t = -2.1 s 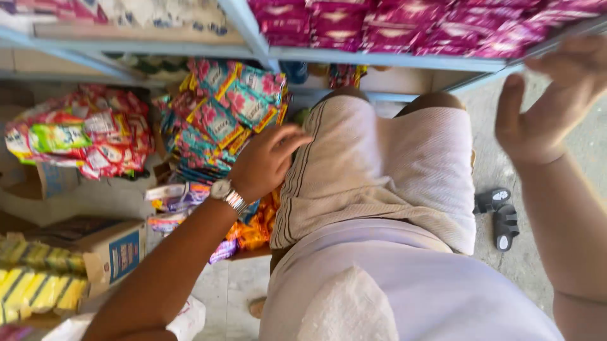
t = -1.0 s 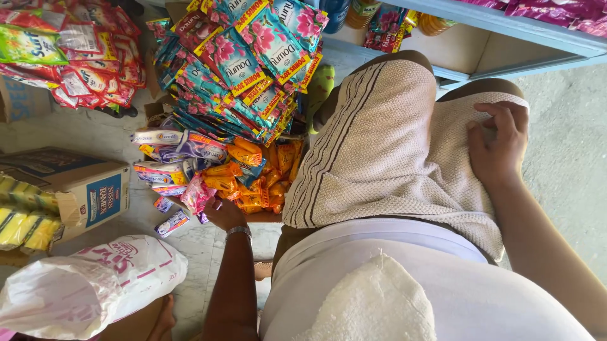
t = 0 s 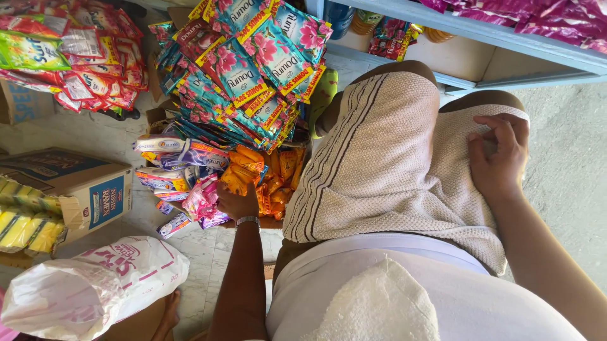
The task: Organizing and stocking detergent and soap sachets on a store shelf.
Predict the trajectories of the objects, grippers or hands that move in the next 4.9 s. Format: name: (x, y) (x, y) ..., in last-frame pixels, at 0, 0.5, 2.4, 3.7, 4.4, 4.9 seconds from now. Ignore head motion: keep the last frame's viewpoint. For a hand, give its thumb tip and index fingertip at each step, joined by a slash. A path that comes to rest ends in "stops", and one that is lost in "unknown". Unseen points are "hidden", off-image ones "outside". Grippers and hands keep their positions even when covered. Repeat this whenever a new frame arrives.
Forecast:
pair of orange soap packets: (237, 178) (239, 194) (591, 120) hidden hidden hidden
left hand: (250, 183)/(222, 183) (243, 200)/(223, 203) unknown
right hand: (474, 137)/(478, 125) (476, 134)/(479, 123) (598, 177)/outside unknown

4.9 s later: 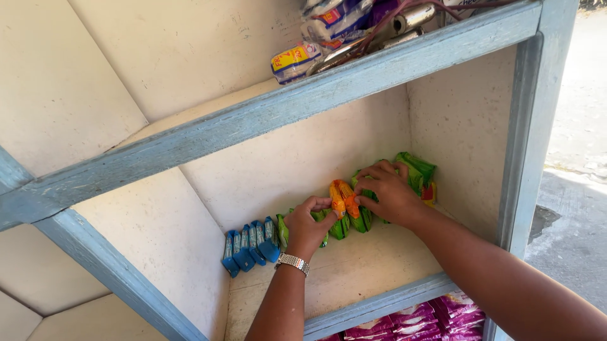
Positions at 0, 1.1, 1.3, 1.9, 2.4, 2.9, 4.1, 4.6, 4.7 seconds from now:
left hand: (337, 214)/(329, 204) (335, 207)/(331, 202) (336, 207)/(331, 201) (336, 205)/(335, 197) (318, 199)/(315, 188) (324, 307)/(317, 291) outside outside outside
right hand: (359, 203)/(359, 194) (356, 211)/(351, 194) (356, 211)/(351, 194) (355, 204)/(350, 193) (369, 178)/(357, 173) (380, 204)/(375, 202) outside stops

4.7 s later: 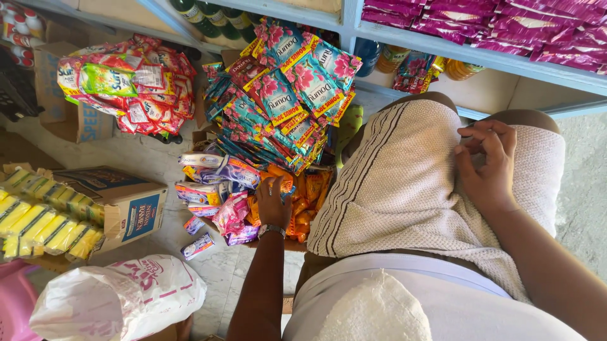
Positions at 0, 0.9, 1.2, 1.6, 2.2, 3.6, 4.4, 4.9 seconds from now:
pair of orange soap packets: (277, 177) (271, 173) (292, 160) (407, 160) (503, 129) hidden hidden hidden
left hand: (286, 197)/(281, 176) (253, 173)/(256, 173) (271, 155)/(280, 150) (388, 135)/(401, 134) (487, 185)/(509, 102) unknown
right hand: (459, 149)/(465, 133) (471, 149)/(476, 133) (469, 151)/(475, 133) (459, 177)/(470, 137) (568, 148)/(564, 108) unknown

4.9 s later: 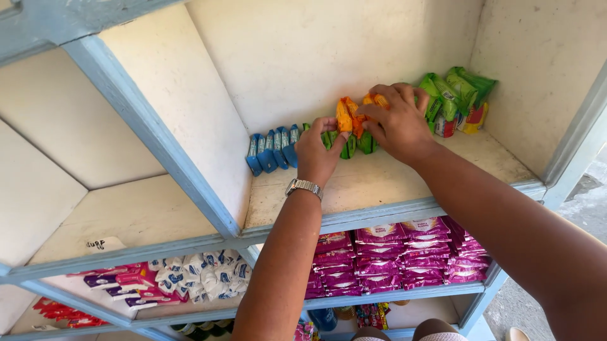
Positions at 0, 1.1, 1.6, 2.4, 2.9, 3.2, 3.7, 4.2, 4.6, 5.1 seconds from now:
left hand: (345, 134)/(333, 121) (341, 135)/(338, 118) (343, 136)/(337, 120) (346, 139)/(337, 122) (344, 137)/(338, 121) (344, 138)/(334, 117) (351, 146)/(338, 120) (347, 147)/(333, 110) (321, 128)/(308, 104) outside
right hand: (367, 124)/(361, 112) (363, 131)/(357, 129) (367, 129)/(357, 124) (369, 127)/(361, 109) (367, 128)/(359, 116) (370, 125)/(361, 112) (390, 116)/(381, 111) (393, 104)/(378, 90) (417, 106)/(418, 89) (416, 312)/(409, 303)

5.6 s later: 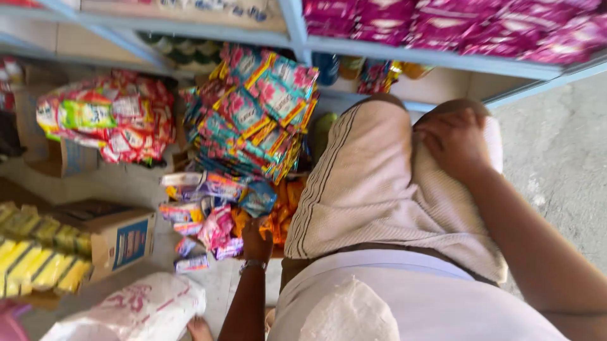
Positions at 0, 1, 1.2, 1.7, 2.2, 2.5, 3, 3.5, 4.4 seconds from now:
bunch of blue soap packets: (257, 199) (260, 198) (260, 199) (262, 198) (262, 199) (247, 203) (230, 195) (252, 180) (343, 201)
left hand: (269, 230)/(265, 216) (266, 217)/(251, 198) (266, 216)/(245, 197) (263, 216)/(243, 199) (253, 202)/(241, 195) (245, 205)/(233, 197) (220, 196)/(210, 181) (228, 176)/(225, 148) (297, 189)/(322, 121)
right hand: (424, 137)/(422, 130) (418, 136)/(417, 130) (418, 136)/(417, 131) (418, 135)/(417, 131) (421, 136)/(420, 131) (424, 138)/(424, 132) (429, 142)/(427, 134) (427, 146)/(426, 131) (392, 246)/(376, 217)

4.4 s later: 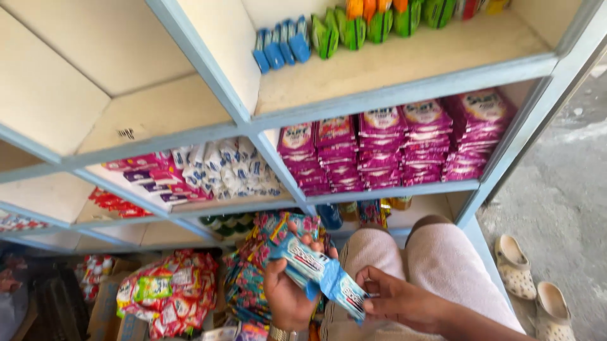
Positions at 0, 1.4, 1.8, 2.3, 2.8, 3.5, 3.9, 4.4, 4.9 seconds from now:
bunch of blue soap packets: (318, 273) (372, 218) (365, 150) (324, 43) (289, 34) (272, 35) stops
right hand: (364, 306)/(353, 290) (388, 232)/(391, 210) (380, 183)/(383, 139) (345, 81)/(350, 38) (303, 60)/(295, 29) (293, 57)/(293, 31) (297, 61)/(288, 39) (303, 54)/(288, 38) (305, 55)/(283, 36)

